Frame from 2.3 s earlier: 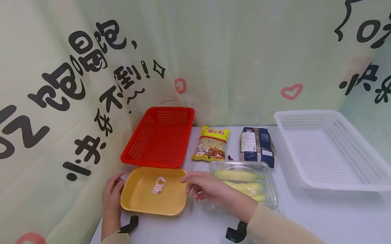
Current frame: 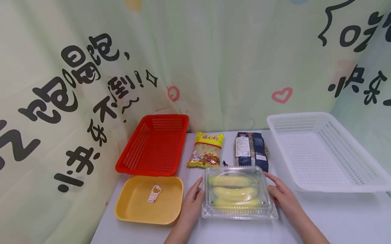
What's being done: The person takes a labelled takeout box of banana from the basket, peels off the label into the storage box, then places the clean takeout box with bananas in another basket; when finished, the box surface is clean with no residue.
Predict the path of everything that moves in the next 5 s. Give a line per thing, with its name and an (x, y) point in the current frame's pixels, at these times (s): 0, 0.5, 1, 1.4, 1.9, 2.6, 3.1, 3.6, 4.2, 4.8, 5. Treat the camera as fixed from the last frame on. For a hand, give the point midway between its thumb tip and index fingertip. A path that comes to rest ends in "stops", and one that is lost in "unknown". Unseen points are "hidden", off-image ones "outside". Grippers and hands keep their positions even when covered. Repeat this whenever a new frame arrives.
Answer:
clear plastic takeout box of bananas: (238, 192) (239, 191) (235, 184) (221, 171) (199, 157) (175, 144) (163, 141) (156, 138) (153, 138) (154, 141) (153, 142)
left hand: (207, 181) (207, 181) (203, 177) (190, 167) (171, 155) (149, 149) (142, 150) (140, 151) (139, 152) (142, 150) (143, 150)
right hand: (270, 177) (270, 176) (267, 165) (254, 152) (230, 137) (204, 128) (196, 124) (188, 124) (180, 128) (178, 131) (176, 132)

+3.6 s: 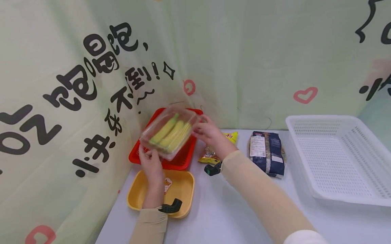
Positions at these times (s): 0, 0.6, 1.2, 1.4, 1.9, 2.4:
left hand: (154, 144) (152, 145) (155, 143) (157, 143) (164, 146) (164, 145)
right hand: (202, 120) (194, 123) (192, 127) (190, 128) (185, 130) (182, 137)

